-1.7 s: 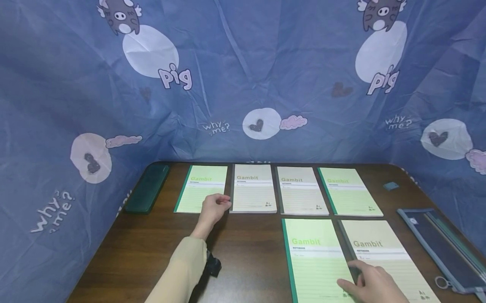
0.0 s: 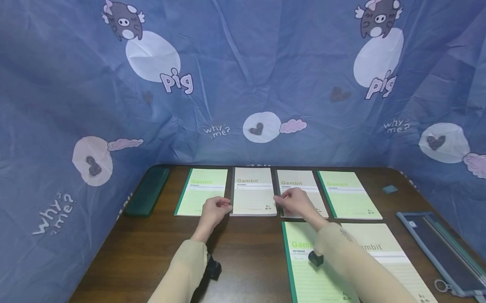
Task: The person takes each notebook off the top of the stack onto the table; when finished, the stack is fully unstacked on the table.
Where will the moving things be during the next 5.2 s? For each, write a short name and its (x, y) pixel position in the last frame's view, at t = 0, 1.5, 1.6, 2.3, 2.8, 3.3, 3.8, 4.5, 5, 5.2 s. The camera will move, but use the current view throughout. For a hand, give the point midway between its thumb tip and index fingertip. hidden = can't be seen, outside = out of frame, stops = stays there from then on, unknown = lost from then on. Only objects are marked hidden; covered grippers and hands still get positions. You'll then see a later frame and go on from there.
cream Gambit notebook with dark spine: (253, 191) (253, 191) (253, 191) (259, 191) (262, 195) (262, 209) (266, 227) (261, 256) (258, 261) (257, 262)
right hand: (274, 197) (265, 200) (265, 200) (270, 196) (272, 197) (273, 210) (277, 229) (274, 259) (271, 267) (271, 268)

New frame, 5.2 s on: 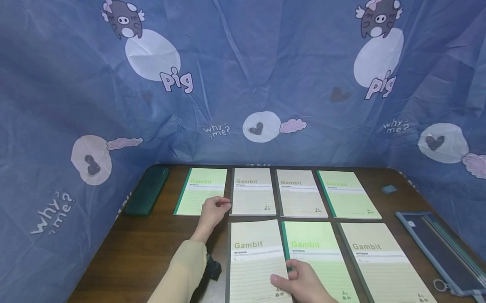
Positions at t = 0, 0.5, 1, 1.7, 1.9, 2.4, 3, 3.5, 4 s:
right hand: (271, 268) (276, 267) (275, 268) (276, 262) (276, 252) (278, 222) (272, 203) stops

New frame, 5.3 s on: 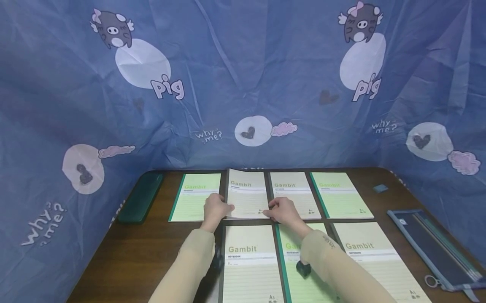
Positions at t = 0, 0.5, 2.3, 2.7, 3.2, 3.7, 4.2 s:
cream Gambit notebook with dark spine: (246, 194) (243, 191) (181, 260) (182, 266) stops
left hand: (227, 202) (220, 196) (156, 272) (157, 280) (153, 282) (152, 280) unknown

